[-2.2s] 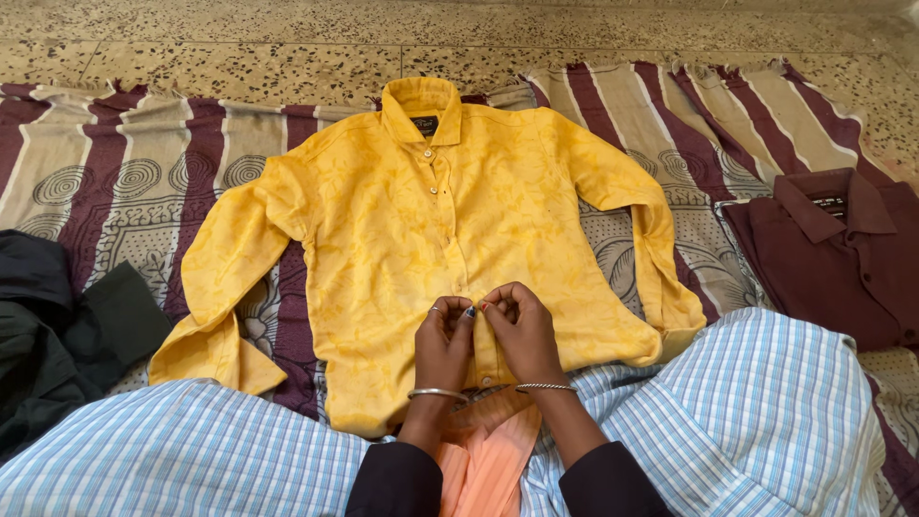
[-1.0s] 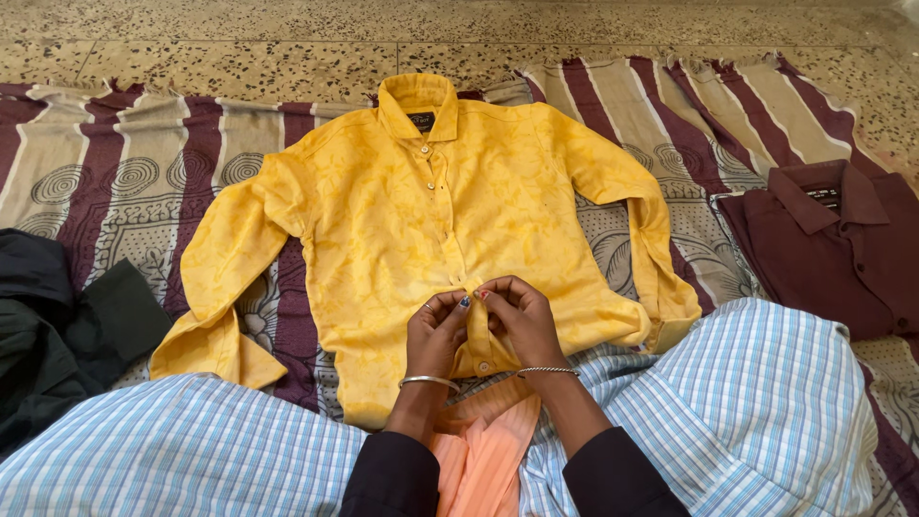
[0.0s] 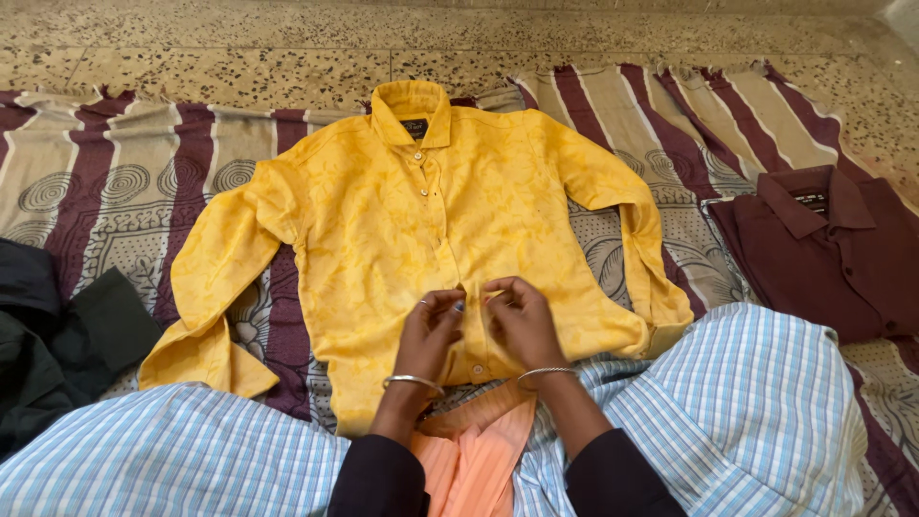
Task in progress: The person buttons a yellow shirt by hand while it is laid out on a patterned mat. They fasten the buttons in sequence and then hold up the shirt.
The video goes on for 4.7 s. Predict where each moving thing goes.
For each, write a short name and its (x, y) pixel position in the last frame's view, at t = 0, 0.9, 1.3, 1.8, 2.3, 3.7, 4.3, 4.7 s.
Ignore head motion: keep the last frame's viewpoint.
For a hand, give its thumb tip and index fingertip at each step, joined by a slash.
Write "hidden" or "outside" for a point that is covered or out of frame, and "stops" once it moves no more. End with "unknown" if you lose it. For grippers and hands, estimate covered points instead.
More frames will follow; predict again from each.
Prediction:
yellow button-up shirt: (445, 254) (437, 263) (437, 246) (414, 239) (418, 228) (432, 249) (435, 260) (434, 259)
left hand: (458, 309)/(461, 299) (341, 316)/(327, 332) (330, 269)/(285, 233) (326, 330)/(289, 344) (355, 289)/(315, 245) (438, 307)/(431, 292) (444, 308)/(446, 298) (445, 308)/(443, 299)
right hand: (489, 302)/(486, 290) (569, 284)/(584, 288) (574, 215)/(580, 184) (548, 286)/(573, 283) (543, 250)/(549, 215) (461, 305)/(452, 276) (458, 304)/(457, 292) (457, 301)/(458, 297)

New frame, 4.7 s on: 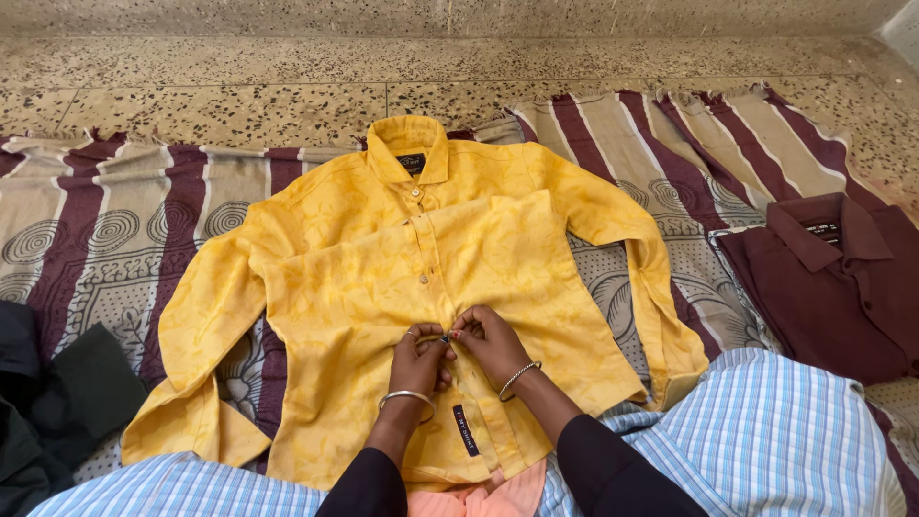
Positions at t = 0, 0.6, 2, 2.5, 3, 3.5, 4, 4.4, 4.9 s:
left hand: (443, 341)/(441, 331) (449, 332)/(444, 328) (445, 331)/(443, 327) (447, 331)/(445, 325) (444, 325)/(442, 319) (445, 326)/(444, 322) (350, 313)/(339, 301) (331, 338)/(324, 315) (298, 310)/(279, 331)
right hand: (455, 334)/(457, 330) (455, 331)/(459, 327) (457, 325)/(459, 323) (454, 320)/(458, 319) (460, 318)/(458, 318) (456, 323)/(455, 318) (551, 288)/(556, 276) (549, 304)/(549, 292) (581, 276)/(570, 278)

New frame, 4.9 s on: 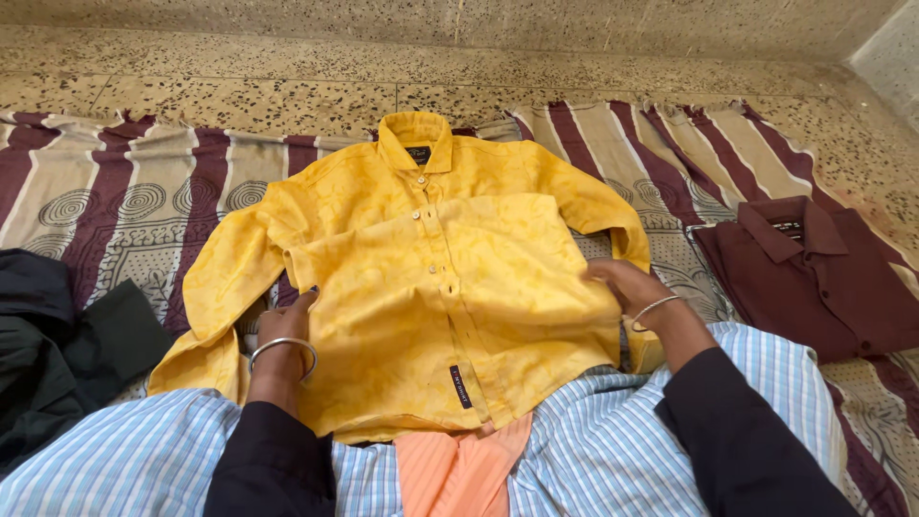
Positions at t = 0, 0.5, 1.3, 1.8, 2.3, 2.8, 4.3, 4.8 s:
yellow button-up shirt: (442, 277) (444, 270) (442, 278) (448, 283) (439, 287) (445, 299) (459, 328) (460, 341)
left hand: (315, 293)/(296, 313) (288, 275)/(300, 260) (350, 321)/(342, 301) (339, 336)/(326, 348) (341, 325)/(331, 307) (342, 325)/(316, 323) (385, 346)/(351, 303) (372, 303)/(350, 261)
right hand: (589, 269)/(579, 272) (632, 236)/(621, 229) (547, 300)/(550, 286) (595, 306)/(603, 303) (554, 299)/(554, 291) (560, 281)/(575, 270) (552, 305)/(560, 290) (554, 276)/(546, 269)

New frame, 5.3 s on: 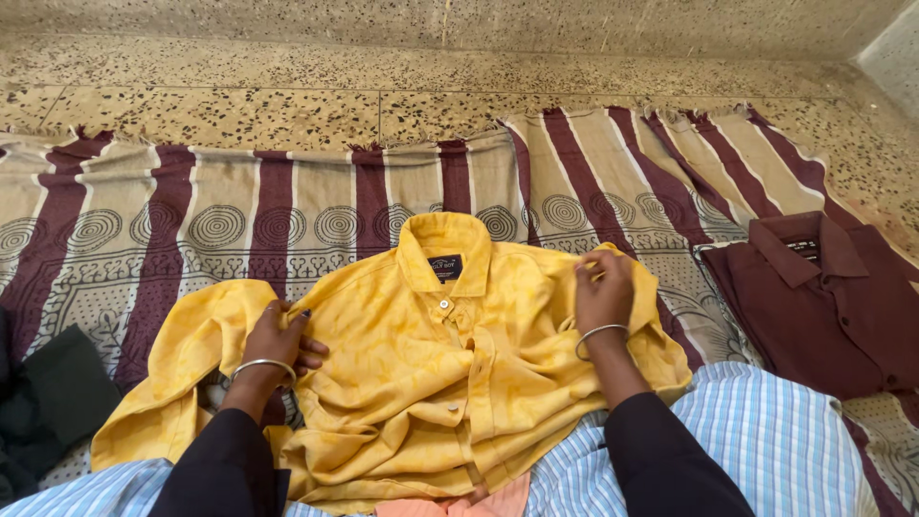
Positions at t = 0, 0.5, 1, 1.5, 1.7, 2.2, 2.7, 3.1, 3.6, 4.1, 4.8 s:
yellow button-up shirt: (452, 368) (458, 375) (459, 365) (463, 358) (458, 360) (448, 346) (447, 124) (448, 66) (457, 198) (435, 282) (445, 267)
left hand: (305, 312)/(298, 305) (325, 304)/(298, 318) (331, 313)/(339, 294) (378, 345)/(386, 329) (360, 354)/(390, 337) (306, 273)/(320, 234) outside unknown
right hand: (578, 267)/(583, 264) (601, 260)/(609, 253) (542, 282)/(561, 260) (542, 305)/(542, 274) (550, 315)/(529, 293) (582, 260)/(558, 224) outside outside outside (593, 75)/(571, 47) (572, 305)/(596, 266)

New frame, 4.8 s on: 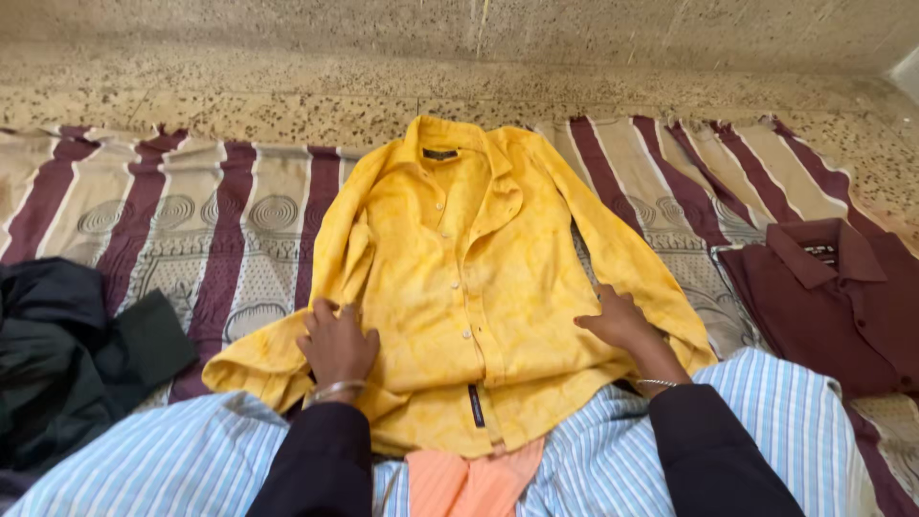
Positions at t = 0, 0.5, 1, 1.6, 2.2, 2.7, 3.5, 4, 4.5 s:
yellow button-up shirt: (464, 280) (465, 272) (475, 278) (466, 295) (465, 315) (475, 322) (461, 325) stops
left hand: (371, 332)/(356, 311) (379, 337)/(326, 322) (327, 302)/(332, 305) (375, 336)/(363, 286) (354, 356)/(327, 345) (430, 400)/(418, 386) (411, 293)/(411, 283) (423, 266)/(421, 260) (410, 256)/(405, 248)
right hand: (576, 320)/(599, 285) (596, 299)/(614, 300) (663, 254)/(637, 243) (579, 329)/(591, 300) (577, 330)/(582, 308) (527, 383)/(525, 359) (502, 279)/(496, 264) (501, 283)/(490, 268) (503, 260)/(509, 259)

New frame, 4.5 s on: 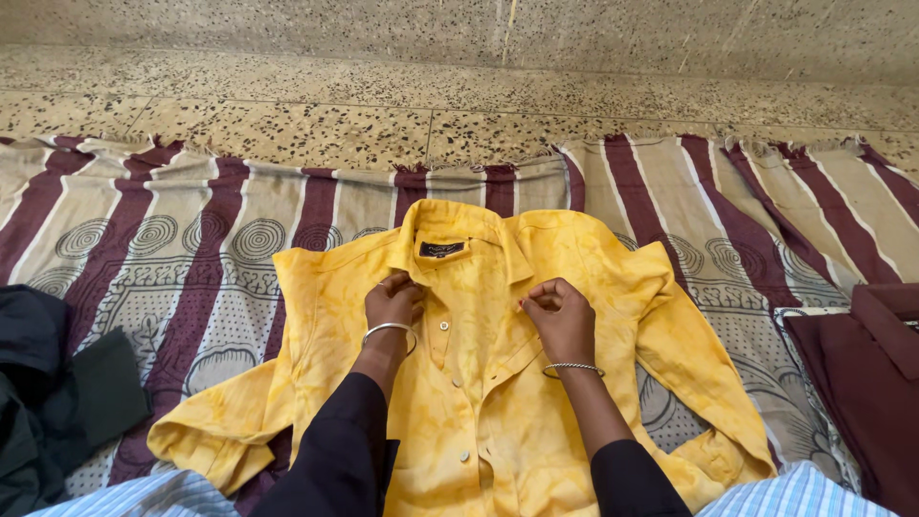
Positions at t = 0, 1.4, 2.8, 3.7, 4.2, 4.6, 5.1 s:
yellow button-up shirt: (471, 366) (483, 374) (491, 375) (497, 372) (497, 372) (501, 374) (506, 377)
left hand: (413, 286)/(408, 275) (479, 296)/(472, 298) (490, 297)/(481, 299) (484, 296)/(486, 293) (480, 294)/(483, 289) (485, 294)/(488, 290) (488, 291)/(490, 289)
right hand: (523, 298)/(530, 296) (505, 291)/(510, 284) (506, 297)/(495, 291) (499, 297)/(500, 292) (495, 298)/(497, 297) (498, 297)/(500, 297) (506, 293)/(506, 297)

